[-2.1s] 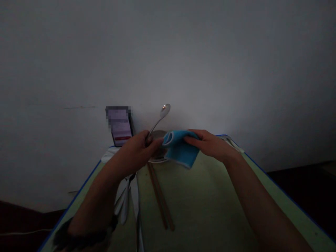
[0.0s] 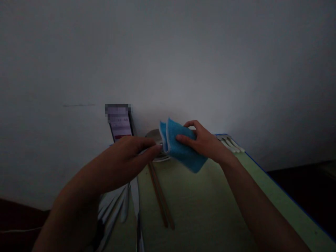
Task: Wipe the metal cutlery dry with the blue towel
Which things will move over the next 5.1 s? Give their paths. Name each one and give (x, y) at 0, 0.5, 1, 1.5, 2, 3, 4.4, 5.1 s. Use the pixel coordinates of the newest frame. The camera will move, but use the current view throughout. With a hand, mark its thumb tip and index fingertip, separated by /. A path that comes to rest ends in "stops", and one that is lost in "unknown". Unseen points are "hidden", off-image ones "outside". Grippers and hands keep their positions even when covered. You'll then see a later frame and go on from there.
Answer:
blue towel: (183, 146) (185, 144) (188, 158) (183, 151) (188, 129) (185, 130) (186, 134) (187, 132)
long metal spoon: (160, 145) (162, 145) (166, 156) (161, 146) (171, 137) (177, 154) (166, 141) (160, 135)
left hand: (163, 151)/(153, 164) (166, 150)/(158, 163) (165, 157)/(156, 170) (167, 153)/(158, 167) (168, 143)/(166, 148) (154, 209)/(139, 175) (158, 152)/(157, 149) (160, 140)/(157, 139)
right hand: (177, 137)/(183, 128) (181, 134)/(180, 139) (185, 148)/(184, 153) (179, 146)/(182, 147) (192, 117)/(190, 128) (188, 118)/(188, 129) (187, 122)/(185, 132) (188, 120)/(183, 128)

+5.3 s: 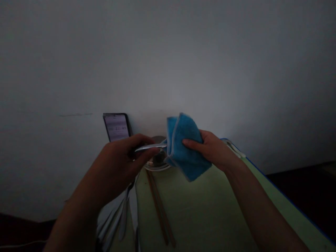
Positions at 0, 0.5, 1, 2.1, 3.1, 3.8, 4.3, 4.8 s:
blue towel: (187, 149) (188, 148) (188, 156) (181, 153) (175, 131) (179, 130) (178, 128) (182, 124)
long metal spoon: (161, 146) (161, 147) (163, 149) (160, 151) (165, 145) (168, 158) (167, 159) (167, 148)
left hand: (159, 151)/(156, 150) (161, 152)/(157, 153) (158, 154)/(158, 153) (158, 152)/(154, 163) (163, 150)/(160, 159) (166, 162)/(168, 163) (158, 163)/(160, 152) (160, 159)/(167, 158)
right hand: (183, 141)/(181, 141) (186, 133)/(184, 145) (187, 147)/(187, 153) (184, 162)/(175, 136) (180, 135)/(186, 130) (183, 129)/(181, 130) (183, 129)/(183, 131) (188, 127)/(190, 123)

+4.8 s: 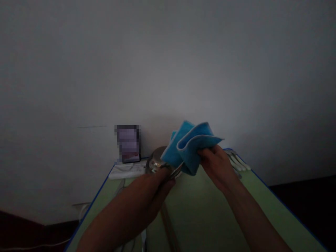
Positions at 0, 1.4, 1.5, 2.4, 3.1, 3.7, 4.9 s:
blue towel: (192, 146) (191, 145) (190, 146) (178, 179) (176, 183) (173, 189) (212, 154)
long metal spoon: (178, 169) (174, 162) (175, 161) (164, 140) (163, 135) (170, 139) (174, 160)
left hand: (173, 182)/(177, 179) (176, 165)/(174, 161) (175, 165)/(174, 166) (169, 162)/(161, 167) (172, 161)/(164, 167) (174, 167)/(169, 166) (168, 167)/(167, 174)
right hand: (197, 149)/(199, 145) (202, 138)/(197, 136) (202, 140)/(195, 138) (176, 169)/(184, 155) (182, 169)/(179, 165) (178, 166)/(181, 166) (220, 140)/(215, 136)

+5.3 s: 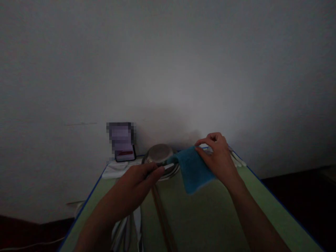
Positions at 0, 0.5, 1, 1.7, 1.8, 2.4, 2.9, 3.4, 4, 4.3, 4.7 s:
blue towel: (194, 168) (187, 148) (188, 147) (187, 145) (186, 145) (192, 141) (192, 139) (184, 140) (181, 147) (184, 142) (193, 151)
long metal spoon: (169, 166) (173, 160) (174, 166) (167, 166) (166, 166) (171, 163) (172, 162) (168, 157) (171, 161) (170, 156) (175, 159)
left hand: (165, 169)/(165, 180) (171, 167)/(168, 179) (172, 175)/(169, 186) (160, 175)/(158, 183) (159, 174)/(158, 182) (167, 169)/(164, 177) (173, 168)/(173, 167) (169, 163)/(169, 162) (172, 168)/(176, 169) (167, 165)/(171, 167) (173, 168)/(177, 172)
right hand: (198, 147)/(197, 145) (194, 142)/(190, 144) (187, 146)/(184, 144) (186, 150)/(184, 150) (185, 151)/(184, 149) (192, 144)/(188, 151) (197, 146)/(199, 133) (191, 148)/(189, 140) (191, 145)/(186, 147) (195, 144)/(192, 141) (203, 135)/(186, 138)

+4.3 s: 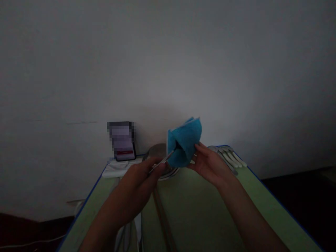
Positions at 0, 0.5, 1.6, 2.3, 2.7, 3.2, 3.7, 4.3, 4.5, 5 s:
blue towel: (184, 142) (193, 151) (185, 177) (184, 153) (185, 153) (185, 155) (184, 156) (187, 153) (187, 158) (188, 159)
long metal spoon: (169, 156) (175, 159) (162, 170) (169, 162) (165, 164) (166, 169) (167, 170) (169, 165) stops
left hand: (167, 165)/(170, 167) (173, 168)/(177, 172) (155, 160)/(151, 162) (162, 165)/(160, 176) (148, 175)/(152, 177) (157, 175)/(156, 181) (159, 175)/(161, 176) (160, 175)/(162, 177) (162, 172)/(160, 179) (168, 175)/(162, 187)
right hand: (195, 144)/(192, 141) (203, 135)/(186, 138) (185, 167)/(179, 160) (189, 146)/(186, 145) (190, 145)/(187, 143) (188, 148)/(186, 146) (188, 150)/(184, 147) (192, 146)/(188, 147) (191, 149)/(188, 151) (189, 150)/(186, 152)

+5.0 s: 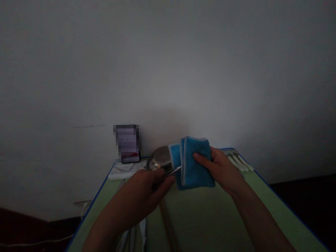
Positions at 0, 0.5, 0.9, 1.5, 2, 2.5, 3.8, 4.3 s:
long metal spoon: (176, 169) (176, 170) (177, 170) (177, 170) (177, 170) (177, 169) (177, 170) (170, 168)
left hand: (174, 179)/(167, 191) (173, 180)/(168, 190) (175, 181)/(169, 189) (175, 178)/(169, 189) (174, 177)/(168, 191) (175, 176)/(168, 190) (174, 178)/(170, 189) (166, 174)/(161, 183)
right hand: (194, 154)/(191, 156) (195, 154)/(192, 156) (195, 153)/(192, 156) (193, 154)/(192, 158) (194, 154)/(192, 157) (193, 154)/(193, 159) (195, 155)/(192, 158) (191, 157)/(190, 164)

